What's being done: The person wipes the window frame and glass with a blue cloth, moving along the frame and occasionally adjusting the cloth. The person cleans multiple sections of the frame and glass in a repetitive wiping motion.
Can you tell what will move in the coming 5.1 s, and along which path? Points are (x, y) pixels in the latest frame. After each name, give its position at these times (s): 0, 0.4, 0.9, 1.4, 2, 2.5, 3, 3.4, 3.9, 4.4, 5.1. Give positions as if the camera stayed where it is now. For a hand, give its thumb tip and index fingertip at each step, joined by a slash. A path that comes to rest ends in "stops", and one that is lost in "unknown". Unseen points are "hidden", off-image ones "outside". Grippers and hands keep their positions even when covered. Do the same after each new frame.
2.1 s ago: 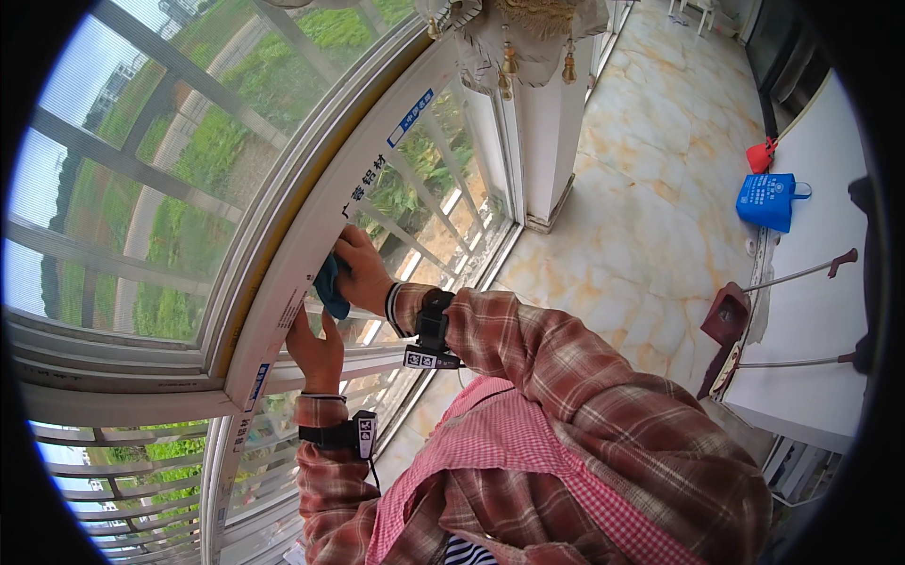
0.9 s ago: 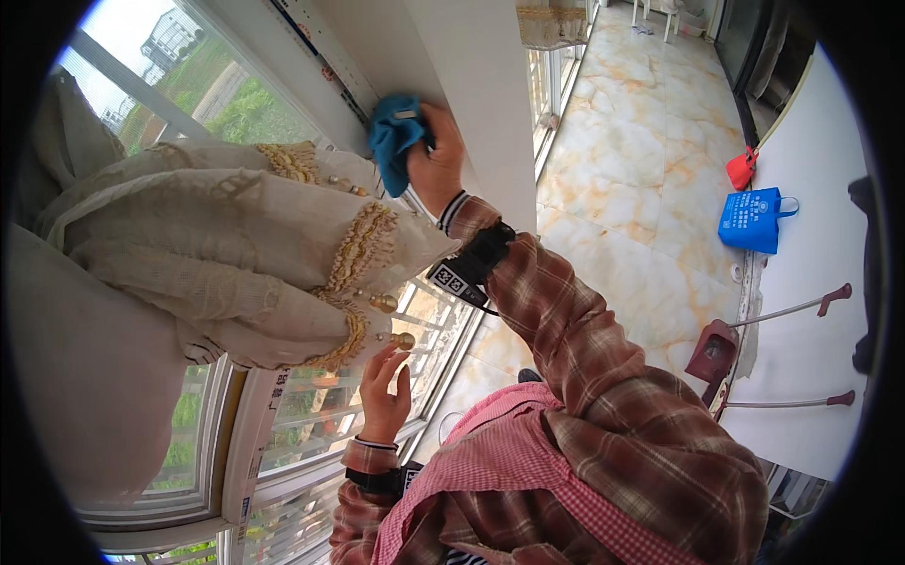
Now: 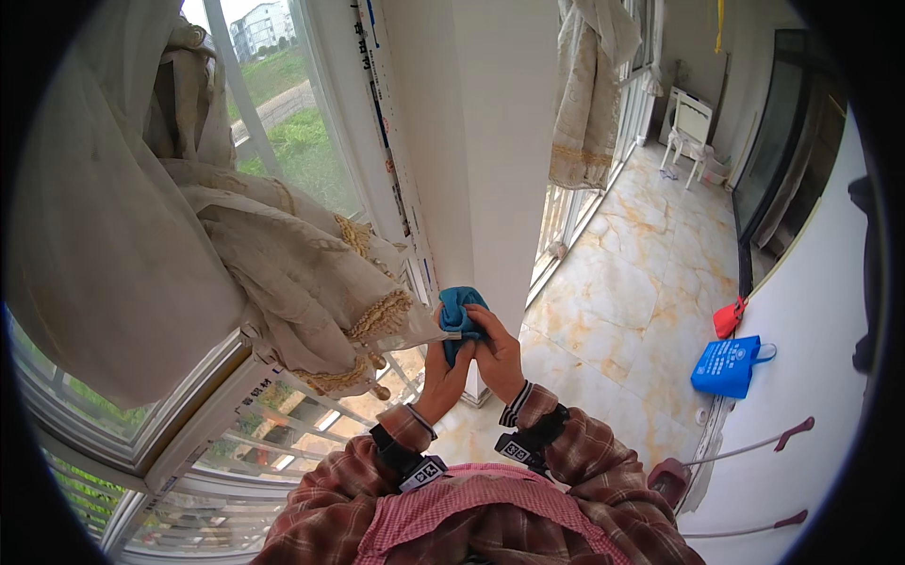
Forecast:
blue cloth: (460, 314) (414, 177) (416, 168) (385, 56) (437, 279) (535, 228) (529, 133) (483, 169) (529, 148) (514, 102) (530, 182)
left hand: (468, 343)/(445, 304) (420, 202)/(392, 158) (433, 185)/(400, 157) (403, 79)/(369, 46) (442, 282)/(418, 263) (543, 250)/(526, 207) (449, 190)/(406, 158) (444, 202)/(395, 181) (449, 199)/(401, 172) (438, 205)/(391, 183) (497, 185)/(469, 155)
right hand: (471, 341)/(466, 310) (531, 238)/(520, 207) (479, 176)/(487, 136) (473, 182)/(483, 142) (464, 184)/(475, 143) (527, 227)/(512, 208) (538, 132)/(540, 110) (449, 197)/(448, 169) (525, 152)/(537, 122) (510, 120)/(519, 84) (529, 161)/(514, 160)

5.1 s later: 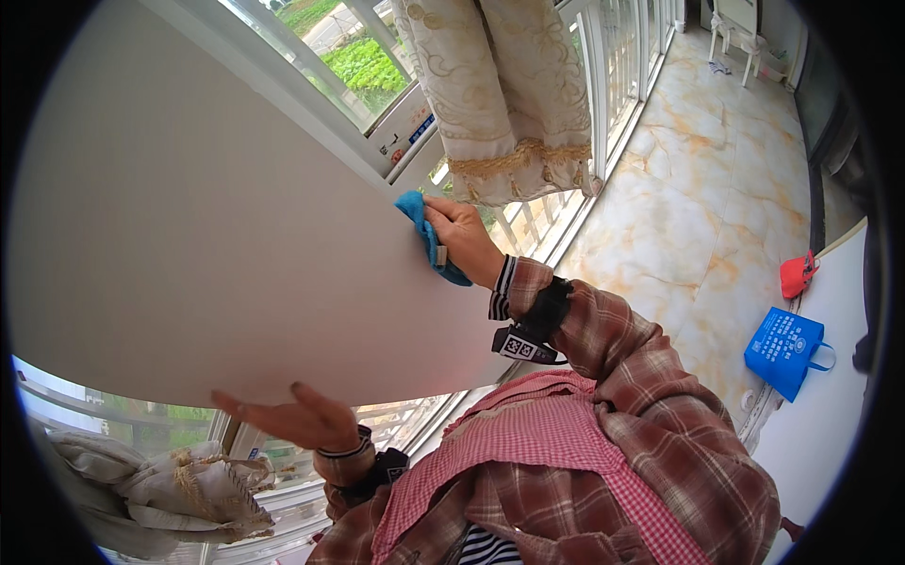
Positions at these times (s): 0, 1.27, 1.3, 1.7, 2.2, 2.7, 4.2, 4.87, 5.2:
blue cloth: (428, 234) (388, 173) (401, 151) (408, 171) (414, 170) (445, 203) (456, 92) (458, 118) (524, 54)
left hand: (289, 376)/(228, 380) (399, 251)/(376, 226) (398, 253)/(375, 227) (398, 256)/(379, 232) (397, 255)/(378, 234) (408, 248)/(396, 223) (427, 168)/(406, 136) (414, 138)/(409, 124) (425, 134)/(422, 126)
right hand: (417, 202)/(401, 200) (397, 168)/(375, 160) (410, 147)/(389, 136) (412, 179)/(396, 170) (418, 180)/(397, 177) (456, 205)/(432, 196) (462, 86)/(451, 72) (466, 123)/(446, 113) (526, 54)/(507, 42)

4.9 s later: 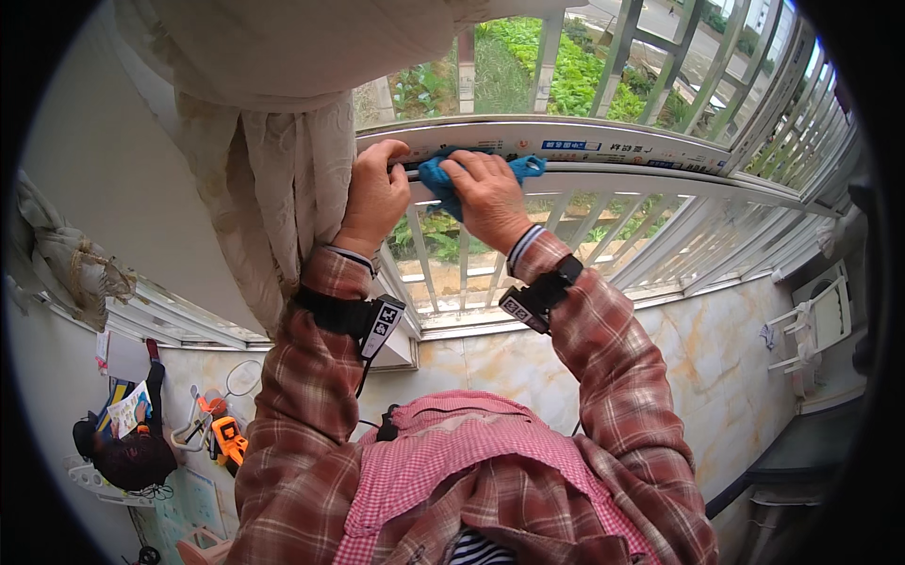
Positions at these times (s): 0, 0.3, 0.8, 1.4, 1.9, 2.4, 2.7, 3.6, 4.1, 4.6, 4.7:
blue cloth: (455, 179) (591, 179) (469, 171) (459, 182) (453, 174) (471, 172) (474, 168) (625, 170) (547, 159) (538, 160) (583, 163)
left hand: (396, 165)/(404, 148) (416, 166)/(424, 157) (405, 151)/(414, 139) (443, 191)/(447, 158) (424, 165)/(435, 146) (443, 194)/(460, 153) (456, 190)/(463, 144) (448, 192)/(453, 167) stops
right hand: (460, 189)/(448, 166) (594, 180)/(588, 154) (415, 188)/(408, 162) (482, 181)/(462, 161) (488, 174)/(479, 159) (538, 169)/(531, 156) (485, 198)/(485, 161) (633, 182)/(631, 164) (527, 182)/(546, 156) (541, 188)/(533, 167) (589, 187)/(583, 167)

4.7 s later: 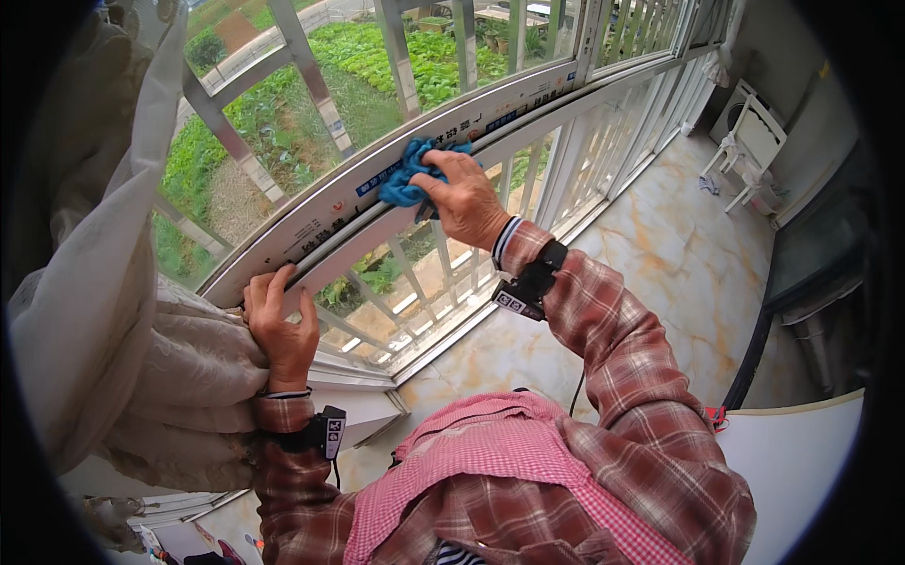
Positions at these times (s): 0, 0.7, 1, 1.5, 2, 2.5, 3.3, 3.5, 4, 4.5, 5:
blue cloth: (414, 174) (436, 159) (420, 167) (574, 91) (513, 115) (564, 98) (289, 248) (293, 258) (230, 280) (246, 289) (267, 273)
left hand: (302, 293)/(292, 269) (268, 290)/(269, 284) (254, 295)/(257, 290) (251, 297)/(255, 294) (252, 295)/(255, 293) (267, 289)/(269, 286) (292, 286)/(267, 255) (310, 289)/(267, 244) (247, 305)/(230, 261) (273, 304)/(257, 266) (290, 287)/(286, 248)
right hand: (434, 193)/(416, 179) (451, 182)/(437, 167) (446, 186)/(431, 171) (586, 101)/(577, 87) (521, 125)/(509, 112) (574, 92)/(564, 83) (312, 242)/(293, 234) (297, 243)/(280, 235) (366, 209)/(347, 203) (429, 167)/(420, 160) (416, 180)/(411, 163)

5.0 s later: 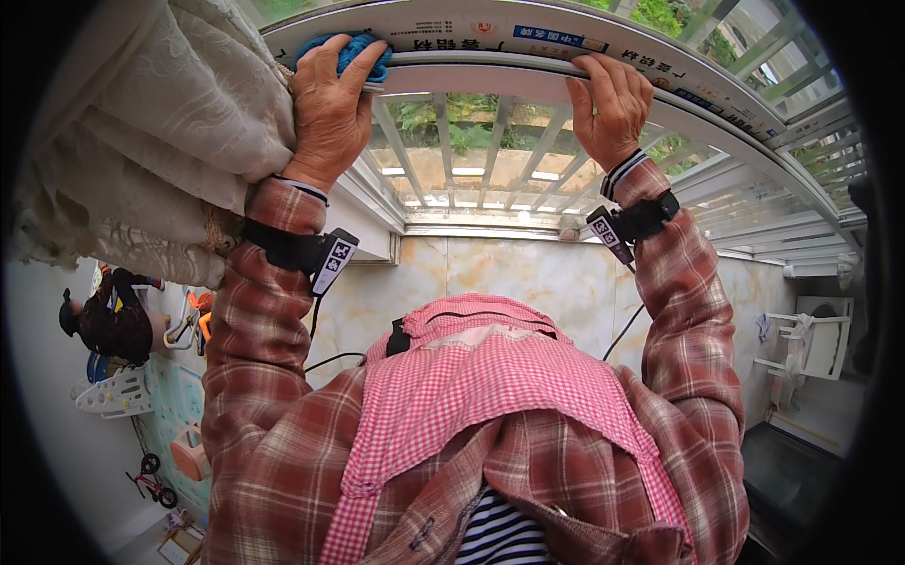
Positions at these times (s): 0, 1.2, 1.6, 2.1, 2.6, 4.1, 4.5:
blue cloth: (348, 58) (467, 43) (459, 41) (599, 55) (618, 64) (682, 117) (634, 107)
left hand: (363, 85)/(385, 45) (482, 76)/(521, 42) (466, 81)/(506, 42) (609, 96)/(657, 74) (633, 108)/(678, 86) (561, 95)/(570, 59) (622, 90)/(629, 59)
right hand: (567, 77)/(575, 59) (525, 74)/(542, 46) (664, 103)/(673, 85) (665, 105)/(682, 85) (670, 110)/(682, 89) (684, 117)/(698, 95) (639, 108)/(645, 75)

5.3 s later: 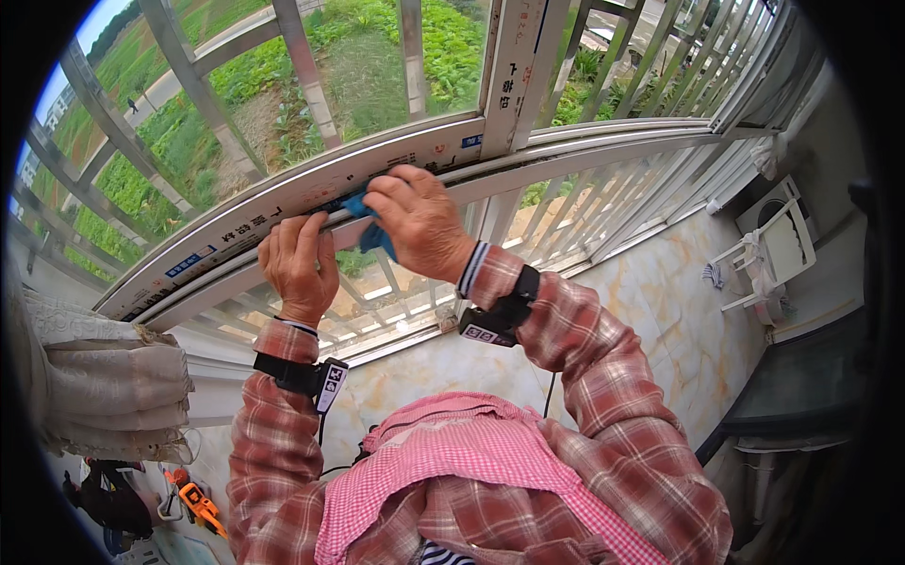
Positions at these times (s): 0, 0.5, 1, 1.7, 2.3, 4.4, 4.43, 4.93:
blue cloth: (369, 218) (490, 188) (468, 197) (427, 211) (372, 274) (113, 331) (112, 331) (119, 322)
left hand: (326, 233)/(320, 215) (319, 235)/(318, 214) (320, 231)/(320, 216) (336, 254)/(322, 224) (379, 344)/(331, 290) (125, 337)/(110, 325) (123, 337)/(108, 325) (129, 330)/(119, 323)
right hand: (387, 220)/(375, 198) (499, 175)/(493, 159) (476, 177)/(467, 166) (430, 188)/(423, 177) (379, 246)/(368, 238) (350, 229)/(333, 207) stops

